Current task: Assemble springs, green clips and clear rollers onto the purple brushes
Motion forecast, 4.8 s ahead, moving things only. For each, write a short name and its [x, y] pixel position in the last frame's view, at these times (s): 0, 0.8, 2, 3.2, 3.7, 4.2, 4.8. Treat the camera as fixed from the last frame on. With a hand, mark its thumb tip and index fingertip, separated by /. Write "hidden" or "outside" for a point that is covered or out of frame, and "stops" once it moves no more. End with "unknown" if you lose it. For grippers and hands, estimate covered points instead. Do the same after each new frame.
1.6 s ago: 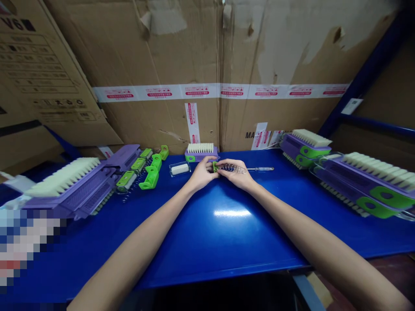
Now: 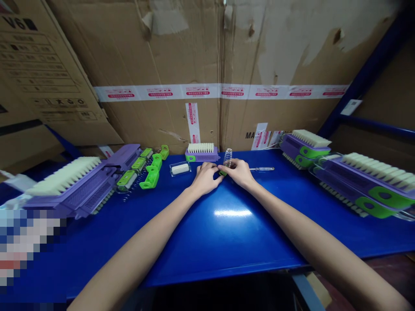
metal spring with green clip: [226, 162] [221, 164] [222, 163] [239, 151] [233, 156] [234, 156] [237, 151]
left hand: [223, 176]/[222, 171] [207, 169]/[209, 167] [191, 169]/[186, 162] [199, 163]/[193, 142] [196, 163]/[193, 147] [197, 167]/[194, 150] [195, 163]/[190, 147]
right hand: [219, 166]/[222, 167] [220, 168]/[223, 168] [225, 166]/[224, 157] [248, 148]/[247, 151] [241, 149]/[241, 149] [243, 148]/[242, 152] [247, 139]/[244, 144]

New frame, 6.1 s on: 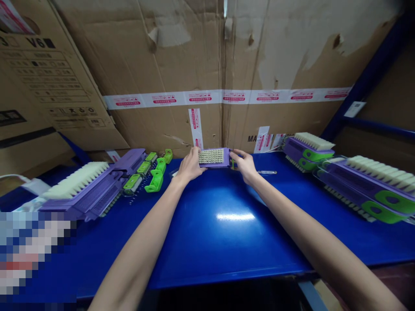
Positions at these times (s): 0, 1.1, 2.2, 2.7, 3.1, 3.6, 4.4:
left hand: [206, 168]/[201, 153] [205, 165]/[201, 151] [202, 164]/[197, 151] [201, 165]/[197, 151] [202, 164]/[198, 151] [205, 166]/[199, 150] [204, 159]/[203, 155]
right hand: [230, 152]/[231, 149] [231, 152]/[233, 153] [225, 159]/[224, 156] [225, 160]/[225, 152] [228, 160]/[221, 158] [227, 160]/[224, 154] [216, 161]/[219, 150]

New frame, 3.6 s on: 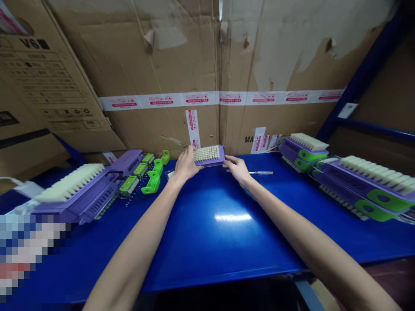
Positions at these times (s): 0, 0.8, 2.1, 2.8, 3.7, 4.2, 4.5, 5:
small white roller: hidden [203, 167] [213, 164] [224, 164] [225, 161] stops
clear plastic roller cover: hidden [203, 171] [214, 166] [227, 165] [227, 162] stops
left hand: [202, 167]/[196, 151] [201, 160]/[200, 155] [215, 156]/[213, 156] [210, 169]/[204, 160] [205, 173]/[209, 155] [206, 173]/[207, 155] stops
right hand: [224, 160]/[221, 155] [213, 161]/[216, 151] [215, 166]/[214, 155] [224, 167]/[227, 158] [222, 164]/[224, 153] [222, 164]/[224, 150] [223, 163]/[225, 149] [225, 163]/[226, 147]

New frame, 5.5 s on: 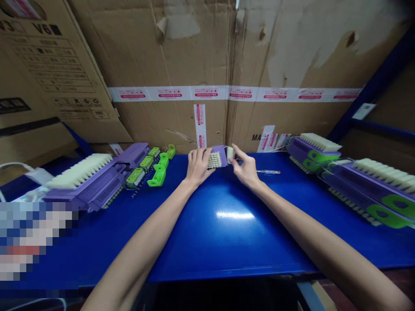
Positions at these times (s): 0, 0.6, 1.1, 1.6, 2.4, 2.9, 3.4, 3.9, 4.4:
purple brush with green end clip: [214, 157] [213, 156] [214, 157] [204, 153] [211, 157] [214, 161] [215, 160] [213, 161] [218, 158]
small white roller: [230, 155] [229, 160] [230, 161] [215, 148] [227, 158] [230, 161] [232, 158] [229, 159] [235, 157]
left hand: [213, 166]/[211, 149] [209, 164]/[214, 152] [211, 165]/[216, 152] [202, 162]/[202, 144] [207, 164]/[212, 150] [213, 168]/[215, 153] [219, 168]/[210, 150] [216, 167]/[201, 150] [211, 166]/[203, 146]
right hand: [230, 159]/[231, 144] [231, 151]/[227, 153] [232, 149]/[226, 154] [240, 147]/[233, 149] [227, 162]/[239, 138] [227, 161]/[233, 143] [231, 154]/[235, 149] [227, 163]/[232, 153] [234, 167]/[238, 149]

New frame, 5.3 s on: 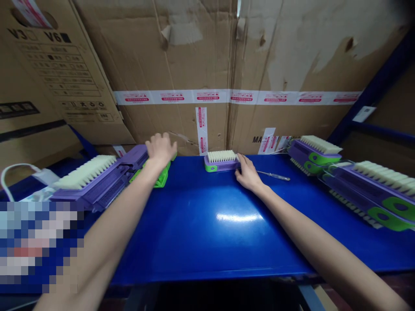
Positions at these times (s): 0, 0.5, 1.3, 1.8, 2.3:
small white roller: [237, 158] [238, 158] [238, 158] [238, 159] [246, 155]
clear plastic roller cover: hidden hidden hidden [241, 162] [247, 153]
purple brush body without clip: [132, 157] [141, 150] [198, 150] [192, 151] [192, 151]
left hand: [176, 142]/[168, 139] [148, 151]/[135, 141] [201, 154]/[194, 146] [225, 170]/[225, 152] [227, 150]/[224, 160]
right hand: [237, 170]/[236, 154] [237, 170]/[236, 154] [238, 170]/[238, 153] [242, 171]/[241, 150] [235, 158]/[238, 146]

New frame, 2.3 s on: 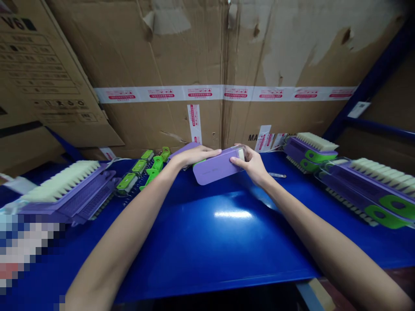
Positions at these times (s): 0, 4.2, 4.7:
purple brush with green end clip: [217, 166] [118, 164] [118, 164]
right hand: [230, 159]/[233, 146] [231, 160]/[230, 154] [232, 161]/[230, 154]

